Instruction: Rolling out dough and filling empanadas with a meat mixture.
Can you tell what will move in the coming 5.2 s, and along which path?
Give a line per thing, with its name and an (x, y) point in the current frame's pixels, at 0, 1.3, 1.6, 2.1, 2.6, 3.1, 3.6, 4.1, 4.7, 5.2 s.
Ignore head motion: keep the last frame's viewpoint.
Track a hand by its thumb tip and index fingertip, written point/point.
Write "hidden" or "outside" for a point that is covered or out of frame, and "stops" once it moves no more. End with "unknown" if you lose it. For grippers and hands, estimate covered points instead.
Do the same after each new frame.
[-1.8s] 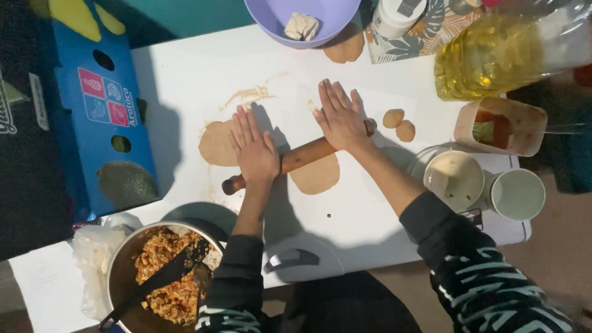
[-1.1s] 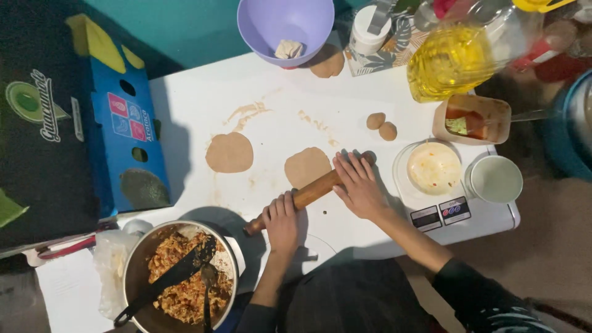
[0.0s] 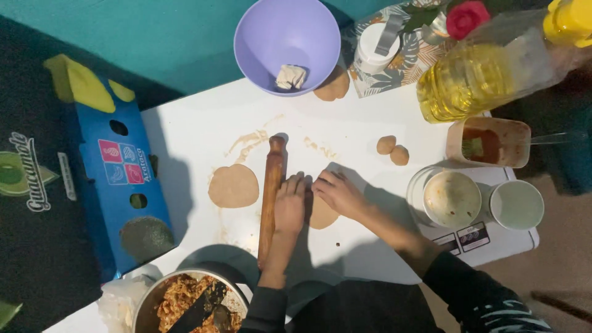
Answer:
wooden rolling pin: (270, 203) (270, 203) (270, 203) (270, 203) (269, 201) (319, 217) (320, 221) (316, 210) (321, 217) (307, 198)
piece of brown dough: (318, 204) (337, 214) (340, 159) (320, 129) stops
piece of brown dough: (386, 144) (386, 144) (386, 144) (394, 136) (333, 207) (325, 207) (329, 209) (322, 196) (325, 199) (334, 211)
left hand: (306, 194)/(305, 181) (329, 203)/(327, 199) (323, 155)/(319, 150) (330, 168)/(314, 144) (287, 259)/(254, 248) (284, 268)/(276, 245) (295, 231)/(277, 209) (285, 209)/(266, 190) (303, 231)/(282, 210) (306, 252)/(284, 242)
right hand: (318, 193)/(315, 187) (353, 224)/(345, 210) (351, 161)/(354, 151) (382, 153)/(379, 139) (336, 223)/(324, 208) (355, 202)/(344, 185) (342, 217)/(345, 189) (336, 191)/(341, 160) (349, 221)/(353, 190) (370, 173)/(365, 162)

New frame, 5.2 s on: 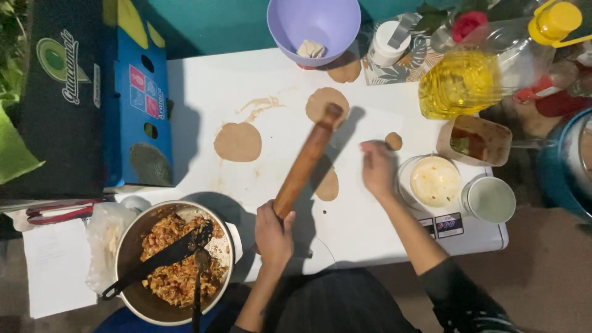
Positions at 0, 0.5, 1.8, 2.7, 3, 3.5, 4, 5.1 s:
wooden rolling pin: (300, 173) (252, 187) (305, 173) (304, 175) (303, 170) (312, 183) (314, 185) (308, 182)
piece of brown dough: (325, 179) (323, 179) (313, 173) (309, 170) (312, 177) (317, 169) (318, 160) (318, 191)
left hand: (292, 213)/(272, 201) (262, 236)/(248, 225) (279, 167)/(265, 144) (278, 164)/(264, 140) (280, 156)/(268, 133) (289, 185)/(284, 159) (294, 191)/(285, 166) (285, 155)/(273, 131)
right hand: (363, 153)/(360, 143) (319, 164)/(322, 159) (328, 158)/(338, 130) (327, 154)/(334, 128) (325, 146)/(333, 122) (335, 185)/(340, 157) (340, 197)/(346, 168) (327, 158)/(336, 131)

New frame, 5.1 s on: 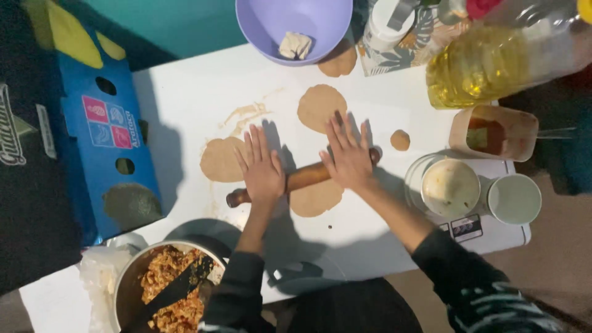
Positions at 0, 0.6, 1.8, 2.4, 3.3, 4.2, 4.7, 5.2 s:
wooden rolling pin: (304, 177) (319, 203) (383, 161) stops
piece of brown dough: (315, 192) (323, 178) (325, 177) (319, 177) (330, 195) (294, 169) (277, 132) (262, 99)
left hand: (276, 152)/(260, 127) (292, 212)/(275, 188) (306, 161)/(301, 156) (310, 175)/(299, 160) (315, 200)/(315, 184) (278, 173)/(279, 160) (261, 138)/(257, 117) (245, 115)/(231, 87)
right hand: (323, 151)/(332, 119) (351, 219)/(355, 194) (338, 160)/(337, 144) (315, 169)/(316, 163) (341, 191)/(336, 181) (308, 170)/(302, 165) (292, 124)/(293, 122) (278, 89)/(280, 84)

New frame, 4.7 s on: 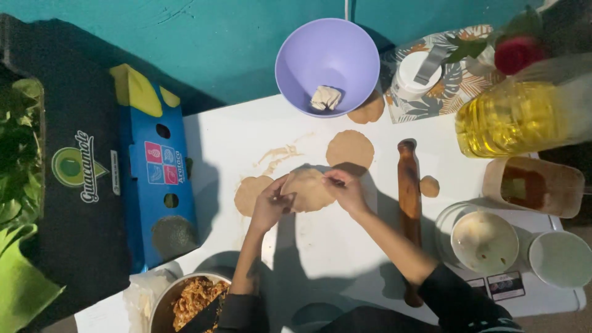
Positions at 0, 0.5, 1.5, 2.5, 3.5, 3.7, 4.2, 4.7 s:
wooden rolling pin: (411, 220) (411, 220) (411, 220) (411, 220) (416, 219) (415, 214) (350, 251) (340, 233)
piece of brown dough: (308, 190) (296, 160) (300, 161) (303, 168) stops
piece of brown dough: (429, 186) (429, 186) (429, 186) (438, 187) (345, 247) (351, 244) (349, 237) (348, 244)
left hand: (293, 195)/(290, 175) (279, 172)/(269, 148) (291, 150)/(285, 141) (303, 187)/(285, 167) (360, 265)/(356, 240) (363, 263)/(361, 238) (315, 257)/(318, 238) (310, 233)/(296, 213)
right hand: (322, 181)/(323, 178) (310, 151)/(312, 146) (304, 182)/(308, 153) (424, 191)/(434, 174) (411, 273)/(440, 258) (402, 258)/(428, 251) (395, 274)/(393, 251) (357, 220)/(363, 191)

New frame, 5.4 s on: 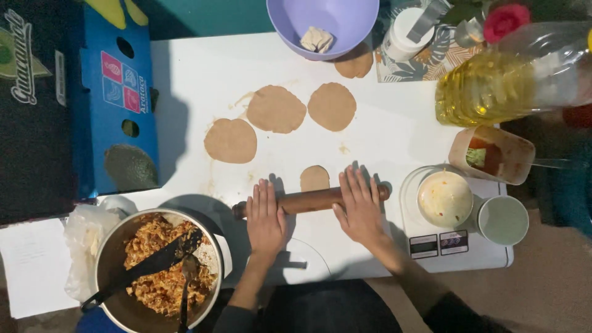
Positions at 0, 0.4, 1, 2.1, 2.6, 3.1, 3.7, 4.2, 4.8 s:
wooden rolling pin: (312, 201) (313, 185) (313, 244) (313, 206) (308, 183) (310, 202) (311, 198) (315, 201) (315, 186)
piece of brown dough: (314, 182) (317, 188) (325, 185) (318, 192) (316, 186) (318, 187) (317, 179) (322, 180) (323, 192)
left hand: (278, 199)/(267, 175) (284, 181)/(265, 156) (293, 280)/(278, 259) (288, 225)/(284, 203) (283, 175)/(270, 150) (285, 194)/(274, 167) (288, 192)/(279, 165) (295, 198)/(284, 169) (296, 170)/(283, 141)
right hand: (334, 196)/(345, 164) (331, 162)/(344, 132) (328, 176)/(323, 156) (355, 214)/(357, 190) (340, 172)/(354, 144) (339, 198)/(350, 168) (334, 199)/(347, 167) (337, 202)/(350, 170) (335, 167)/(347, 139)

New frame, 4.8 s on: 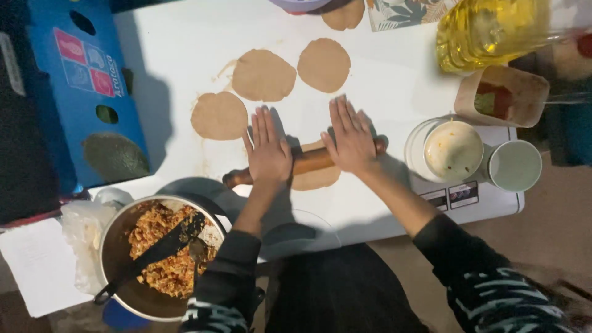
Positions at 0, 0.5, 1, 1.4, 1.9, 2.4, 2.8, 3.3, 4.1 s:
wooden rolling pin: (306, 162) (305, 167) (308, 169) (306, 166) (318, 190) (371, 169) (395, 141) stops
piece of brown dough: (315, 166) (312, 163) (315, 174) (313, 171) (322, 170) (322, 170) (322, 170) (320, 178) (316, 177)
left hand: (284, 147)/(266, 117) (278, 164)/(260, 141) (276, 159)/(257, 131) (278, 155)/(260, 126) (300, 219)/(286, 193) (293, 212)/(272, 191) (300, 173)/(295, 150) (298, 163)/(297, 158) (302, 165)/(299, 162)
right hand: (324, 139)/(334, 107) (325, 157)/(337, 125) (325, 146)/(333, 112) (322, 149)/(331, 115) (347, 214)/(349, 188) (373, 217)/(390, 203) (382, 173)/(408, 162) (333, 156)/(332, 145) (321, 162)/(319, 148)

